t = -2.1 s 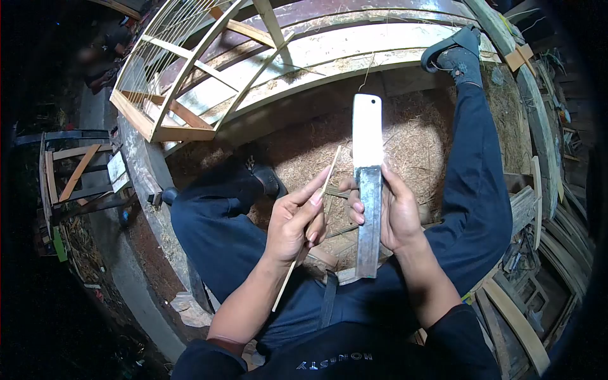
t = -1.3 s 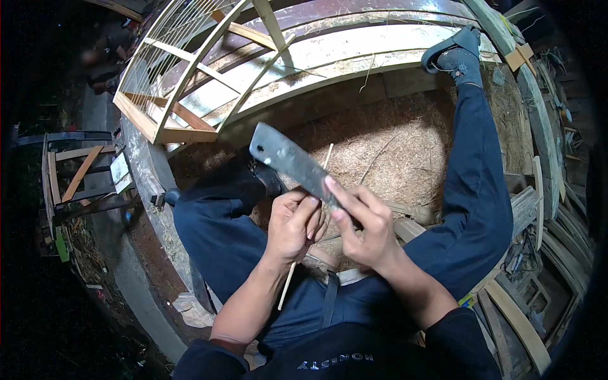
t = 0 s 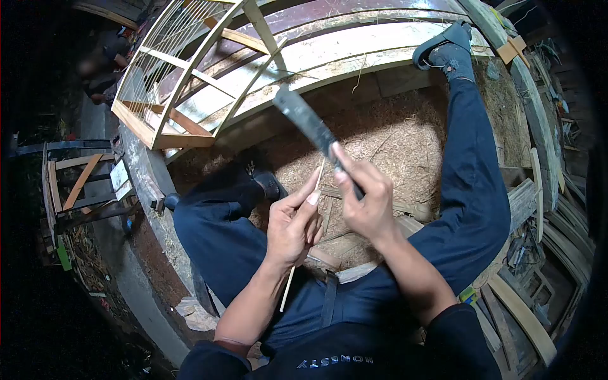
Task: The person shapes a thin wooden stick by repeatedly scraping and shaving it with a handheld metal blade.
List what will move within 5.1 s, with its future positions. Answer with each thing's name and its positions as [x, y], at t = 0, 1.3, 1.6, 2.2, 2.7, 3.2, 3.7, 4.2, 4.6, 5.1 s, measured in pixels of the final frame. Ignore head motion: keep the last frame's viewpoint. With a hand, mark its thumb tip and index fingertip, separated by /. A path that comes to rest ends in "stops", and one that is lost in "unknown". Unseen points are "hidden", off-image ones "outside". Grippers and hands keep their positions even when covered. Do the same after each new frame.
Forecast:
metal cleaver with a hole in the blade: [318, 136] [313, 146] [299, 168] [300, 170] [302, 165] [310, 157] [333, 131] [300, 170] [357, 139] [386, 139]
thin wooden stick: [304, 228] [301, 230] [300, 229] [298, 229] [300, 228] [300, 230] [300, 229] [299, 227] [298, 229] [319, 230]
left hand: [312, 192]/[320, 172] [310, 190]/[324, 184] [309, 188]/[323, 183] [307, 190]/[319, 192] [310, 191]/[321, 198] [314, 195]/[321, 174] [314, 190]/[319, 168] [312, 192]/[316, 172] [313, 193]/[318, 168] [336, 203]/[336, 178]
right hand: [339, 175]/[339, 142] [340, 188]/[338, 153] [331, 204]/[325, 169] [332, 201]/[325, 171] [331, 205]/[323, 175] [339, 194]/[333, 163] [354, 177]/[349, 152] [341, 195]/[337, 163] [356, 166]/[357, 142] [365, 160]/[363, 147]

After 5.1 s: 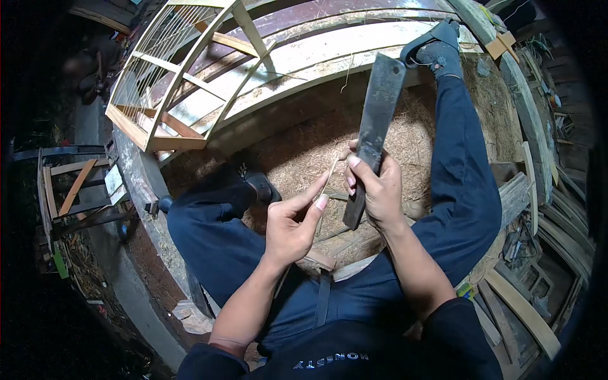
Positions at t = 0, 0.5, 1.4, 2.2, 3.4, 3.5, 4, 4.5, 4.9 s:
metal cleaver with a hole in the blade: [371, 135] [377, 137] [337, 132] [295, 175] [299, 163] [294, 175] [296, 172] [299, 166] [298, 165]
thin wooden stick: [309, 226] [312, 225] [305, 225] [289, 229] stops
left hand: [324, 200]/[323, 175] [329, 203]/[333, 175] [319, 198]/[321, 174] [302, 189]/[311, 187] [307, 190]/[315, 191] [301, 188]/[311, 189] [303, 190]/[311, 203] [301, 188]/[313, 187] [301, 189]/[316, 181]
right hand: [352, 156]/[350, 144] [346, 162]/[351, 147] [350, 168]/[334, 158] [320, 199]/[312, 169] [326, 189]/[324, 158] [319, 202]/[313, 172] [322, 200]/[316, 170] [323, 193]/[317, 163] [326, 194]/[320, 164]

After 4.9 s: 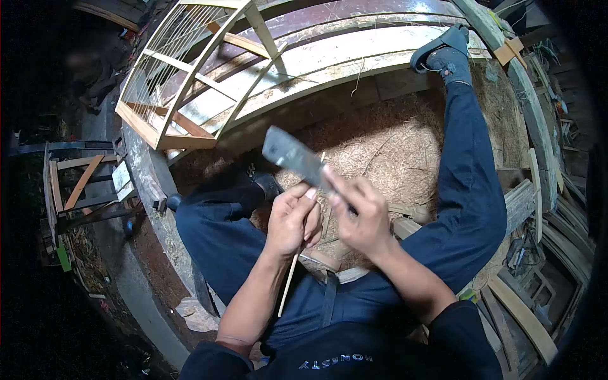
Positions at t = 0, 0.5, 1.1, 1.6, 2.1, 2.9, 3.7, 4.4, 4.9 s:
metal cleaver with a hole in the blade: [310, 168] [309, 170] [305, 178] [309, 173] [359, 137] [309, 173] [347, 138] [315, 176] [354, 147]
left hand: [312, 191]/[327, 184] [311, 189]/[322, 194] [309, 188]/[323, 187] [309, 189]/[321, 195] [318, 192]/[321, 166] [318, 193]/[326, 194] [328, 204]/[330, 170] [313, 194]/[324, 192] [315, 198]/[330, 170]
right hand: [336, 197]/[332, 167] [337, 194]/[335, 164] [329, 206]/[324, 177] [332, 200]/[328, 171] [366, 164]/[359, 148] [331, 204]/[325, 176] [359, 165]/[358, 142] [332, 202]/[331, 171] [364, 174]/[348, 158]

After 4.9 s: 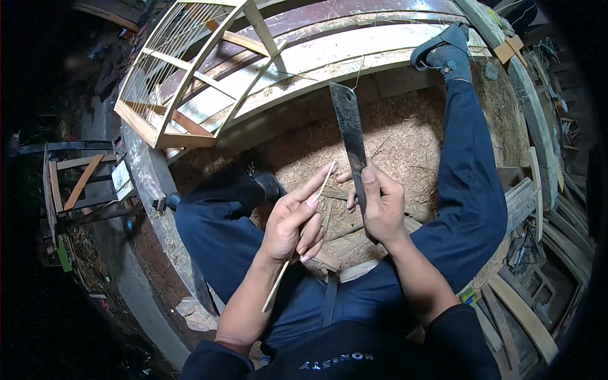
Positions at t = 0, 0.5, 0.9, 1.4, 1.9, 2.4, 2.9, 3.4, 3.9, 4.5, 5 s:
metal cleaver with a hole in the blade: [354, 144] [317, 176] [362, 132] [379, 151] [396, 149] [412, 146] [391, 114] [370, 121] [380, 113] [359, 138] [341, 163]
thin wooden stick: [298, 237] [300, 237] [301, 237] [315, 234] [326, 230] [336, 219] [323, 206] [331, 203] [326, 195] [315, 194] [314, 194]
left hand: [315, 196]/[330, 168] [314, 197]/[327, 194] [321, 200]/[333, 172] [337, 207]/[349, 194] [344, 208]/[355, 197] [345, 214]/[353, 196] [330, 208]/[336, 180] [332, 207]/[345, 186] [322, 210]/[332, 187] [315, 202]/[327, 186] [319, 199]/[331, 188]
right hand: [364, 171]/[349, 155] [337, 204]/[339, 176] [371, 161]/[374, 140] [363, 166]/[353, 165] [370, 163]/[365, 167] [393, 149]/[385, 149] [397, 127]/[374, 122] [370, 130]/[369, 124] [382, 124]/[382, 78] [365, 147]/[359, 104] [354, 173]/[335, 136]

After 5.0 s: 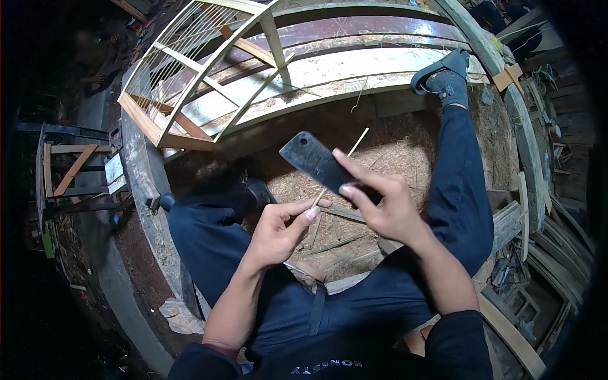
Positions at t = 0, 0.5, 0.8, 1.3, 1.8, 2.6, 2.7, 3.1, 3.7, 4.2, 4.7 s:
metal cleaver with a hole in the blade: [342, 180] [352, 167] [353, 166] [353, 168] [355, 165] [358, 159] [353, 165] [372, 145] [363, 164] [352, 168] [349, 173]
left hand: [317, 212]/[328, 202] [317, 211]/[326, 194] [317, 212]/[320, 194] [316, 207]/[321, 195] [317, 211]/[318, 198] stops
right hand: [352, 190]/[339, 154] [363, 174]/[358, 138] [364, 176]/[356, 138] [361, 177]/[353, 139] [363, 169]/[361, 132] [365, 167]/[362, 128] [362, 171]/[357, 132] [376, 157]/[378, 117] [369, 164]/[368, 127] [362, 174]/[357, 136] [359, 177]/[352, 139]

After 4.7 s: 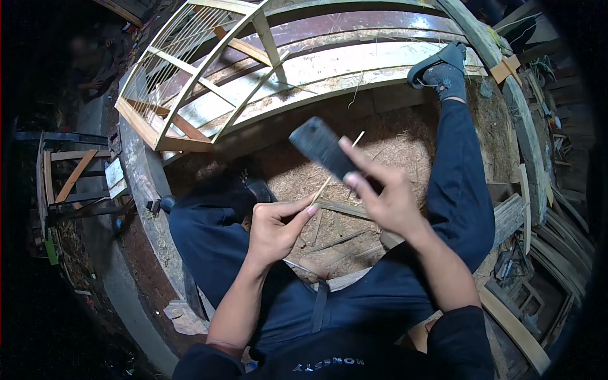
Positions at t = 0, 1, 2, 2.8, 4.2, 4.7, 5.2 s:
metal cleaver with a hole in the blade: [345, 170] [390, 136] [383, 144] [321, 174] [313, 193] stops
thin wooden stick: [310, 205] [313, 202] [317, 220] [303, 215] [302, 222] stops
left hand: [314, 209]/[313, 194] [314, 208]/[313, 195] [332, 211]/[338, 189] [311, 197]/[318, 178] [311, 206]/[322, 183] [309, 205]/[322, 191] [309, 203]/[323, 186]
right hand: [356, 173]/[347, 136] [379, 143]/[395, 99] [363, 153]/[369, 145] [332, 196]/[320, 163] [326, 209]/[314, 186] [326, 208]/[312, 187] [334, 199]/[323, 173]

